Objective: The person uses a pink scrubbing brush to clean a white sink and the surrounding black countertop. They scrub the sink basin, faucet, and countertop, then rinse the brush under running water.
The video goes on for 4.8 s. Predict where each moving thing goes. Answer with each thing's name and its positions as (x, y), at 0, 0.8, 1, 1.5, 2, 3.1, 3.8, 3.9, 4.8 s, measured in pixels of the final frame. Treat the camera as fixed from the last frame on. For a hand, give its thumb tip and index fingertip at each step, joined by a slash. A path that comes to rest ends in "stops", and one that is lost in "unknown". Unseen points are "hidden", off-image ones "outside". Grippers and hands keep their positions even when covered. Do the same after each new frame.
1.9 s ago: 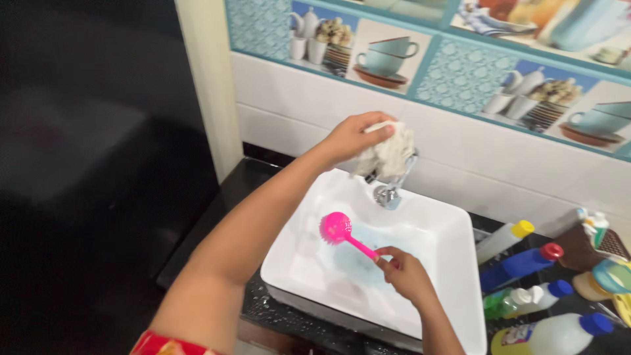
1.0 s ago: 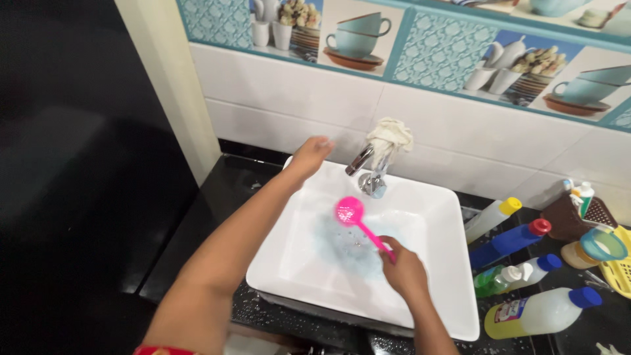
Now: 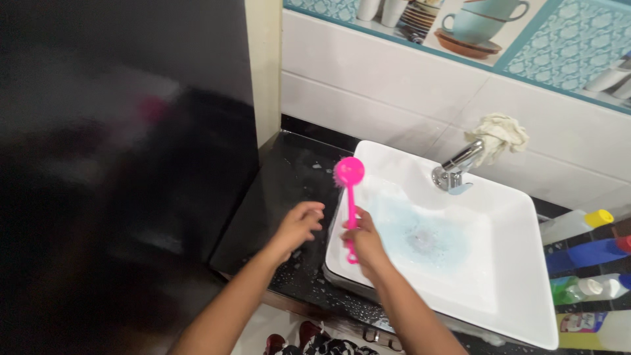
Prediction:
pink scrubbing brush: (350, 181) (336, 162) (342, 154) (335, 162) (333, 181) (316, 210) (260, 183) (262, 197) (256, 215)
left hand: (317, 214)/(321, 207) (314, 183)/(325, 166) (323, 169)/(333, 153) (310, 183)/(323, 161) (300, 205)/(313, 181) (287, 243)/(300, 216) (252, 211)/(251, 190) (249, 232)/(251, 206) (249, 244)/(245, 224)
right hand: (347, 232)/(353, 209) (331, 193)/(343, 172) (336, 202)/(343, 172) (336, 199)/(343, 167) (339, 196)/(345, 165) (341, 198)/(347, 169) (338, 217)/(343, 185) (338, 216)/(344, 184) (336, 232)/(338, 200)

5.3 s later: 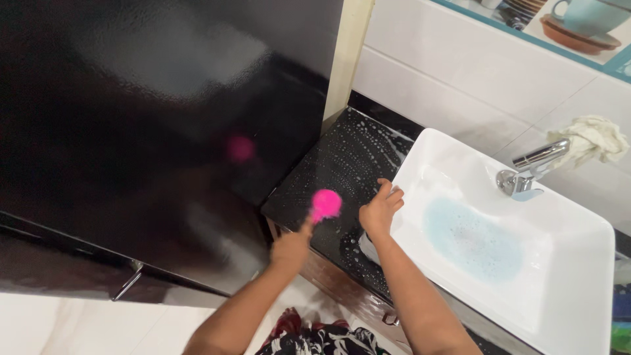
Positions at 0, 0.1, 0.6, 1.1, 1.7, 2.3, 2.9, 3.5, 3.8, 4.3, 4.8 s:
pink scrubbing brush: (323, 208) (339, 220) (339, 249) (328, 191) (541, 273) (439, 183) (473, 159) (467, 230) (468, 260) (388, 198) (431, 140)
left hand: (306, 234)/(307, 217) (317, 234)/(311, 226) (294, 277)/(316, 250) (320, 222)/(319, 216) (392, 211)/(389, 181) (406, 182)/(400, 154) (412, 162)/(408, 137) (415, 167)/(417, 151) (402, 176)/(405, 157) (365, 171)/(379, 187) (393, 191)/(388, 166)
right hand: (370, 211)/(380, 180) (371, 209)/(381, 180) (369, 205)/(377, 188) (373, 264)/(371, 259) (553, 311)/(550, 298) (450, 220)/(451, 204) (473, 208)/(481, 182) (488, 270)/(486, 251) (492, 301)/(485, 280) (408, 235)/(406, 216) (443, 173)/(444, 156)

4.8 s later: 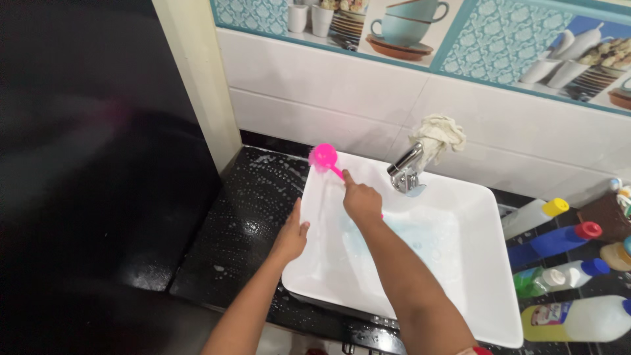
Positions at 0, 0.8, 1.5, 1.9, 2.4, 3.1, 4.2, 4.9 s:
pink scrubbing brush: (328, 162) (341, 268) (301, 141) (261, 126) (258, 83) (271, 138) (315, 151) (314, 162)
left hand: (308, 222)/(297, 198) (302, 233)/(304, 202) (309, 215)/(305, 202) (277, 194)/(284, 191) (249, 192)/(261, 191) (258, 195)/(272, 198) (289, 198)/(299, 200) (289, 177)/(300, 175)
right hand: (349, 189)/(345, 172) (375, 287)/(366, 271) (320, 152)/(320, 148) (289, 148)/(285, 136) (283, 128)/(275, 107) (292, 145)/(284, 130) (333, 153)/(336, 154) (337, 178)/(329, 169)

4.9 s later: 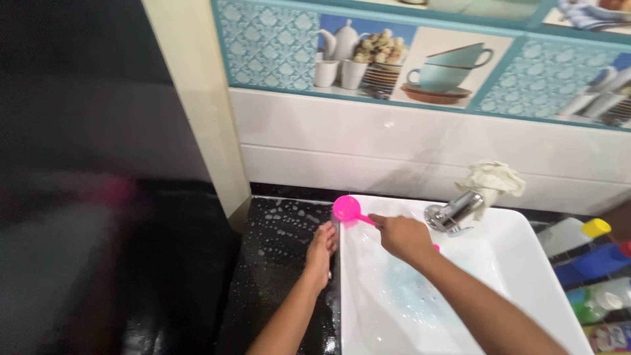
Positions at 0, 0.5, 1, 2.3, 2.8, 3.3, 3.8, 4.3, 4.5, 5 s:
pink scrubbing brush: (352, 212) (438, 281) (429, 235) (498, 217) (449, 266) (495, 293) (423, 315) (505, 267) (509, 245) (525, 295)
left hand: (322, 228)/(331, 222) (378, 274)/(369, 249) (386, 283)/(380, 267) (389, 287)/(388, 278) (392, 286)/(385, 272) (393, 293)/(385, 281) (402, 305)/(387, 284) (412, 308)/(397, 292) (412, 311)/(397, 296) (416, 320)/(404, 304)
right hand: (383, 228)/(369, 217) (478, 306)/(461, 290) (445, 283)/(444, 256) (508, 244)/(505, 228) (466, 290)/(457, 275) (520, 321)/(508, 299) (457, 337)/(437, 324) (525, 286)/(518, 277) (529, 269)/(521, 247) (543, 324)/(542, 319)

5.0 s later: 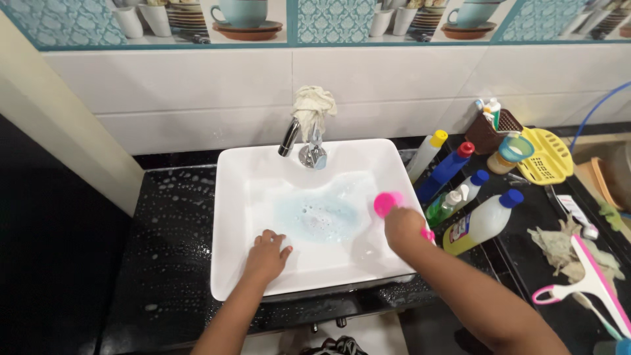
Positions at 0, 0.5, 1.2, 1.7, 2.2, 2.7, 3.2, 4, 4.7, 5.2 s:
pink scrubbing brush: (387, 206) (340, 248) (337, 225) (361, 216) (461, 284) (425, 222) (310, 134) (323, 143) (325, 222) (297, 168)
off-white cloth: (314, 105) (314, 105) (317, 105) (413, 132) (563, 249) (540, 250) stops
curved chrome faucet spout: (291, 135) (291, 135) (291, 135) (291, 135) (291, 135) (291, 135) (291, 135) (304, 106) (335, 113) (338, 111)
left hand: (290, 248)/(282, 237) (305, 243)/(308, 238) (315, 99)/(312, 88) (425, 118)/(420, 110) (592, 240)/(587, 232) (477, 165)/(485, 159) (250, 109)/(294, 114) (271, 114)/(291, 139) (360, 148)/(348, 152) (277, 169)/(281, 167)
right hand: (400, 227)/(402, 222) (365, 258)/(358, 250) (356, 248)/(355, 236) (381, 245)/(381, 232) (465, 306)/(465, 281) (441, 267)/(441, 242) (349, 173)/(327, 143) (335, 164)/(332, 148) (332, 247)/(333, 227) (306, 204)/(309, 180)

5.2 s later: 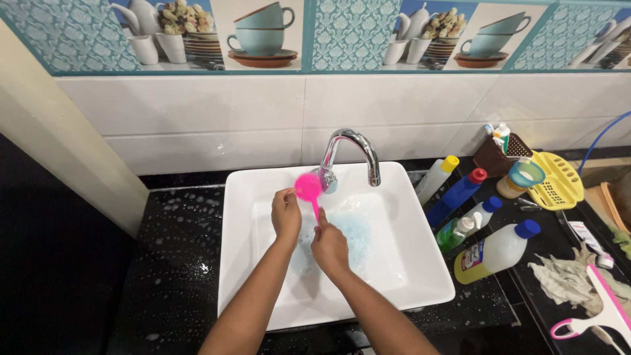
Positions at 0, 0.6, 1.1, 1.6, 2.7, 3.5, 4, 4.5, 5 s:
pink scrubbing brush: (311, 193) (359, 229) (297, 207) (288, 180) (235, 177) (336, 213) (380, 197) (413, 229) (409, 199)
left hand: (290, 194)/(294, 191) (278, 220)/(279, 219) (302, 230)/(298, 225) (293, 208)/(286, 190) (232, 207)/(233, 181) (320, 233)/(326, 218) (374, 212)/(372, 203) (400, 251)/(399, 237) (392, 219)/(398, 201)
right hand: (320, 230)/(323, 205) (377, 249)/(370, 238) (303, 252)/(307, 223) (300, 248)/(303, 224) (358, 162)/(370, 162) (404, 214)/(408, 204) (423, 225)/(433, 217) (449, 214)/(430, 213) (448, 214)/(436, 210)

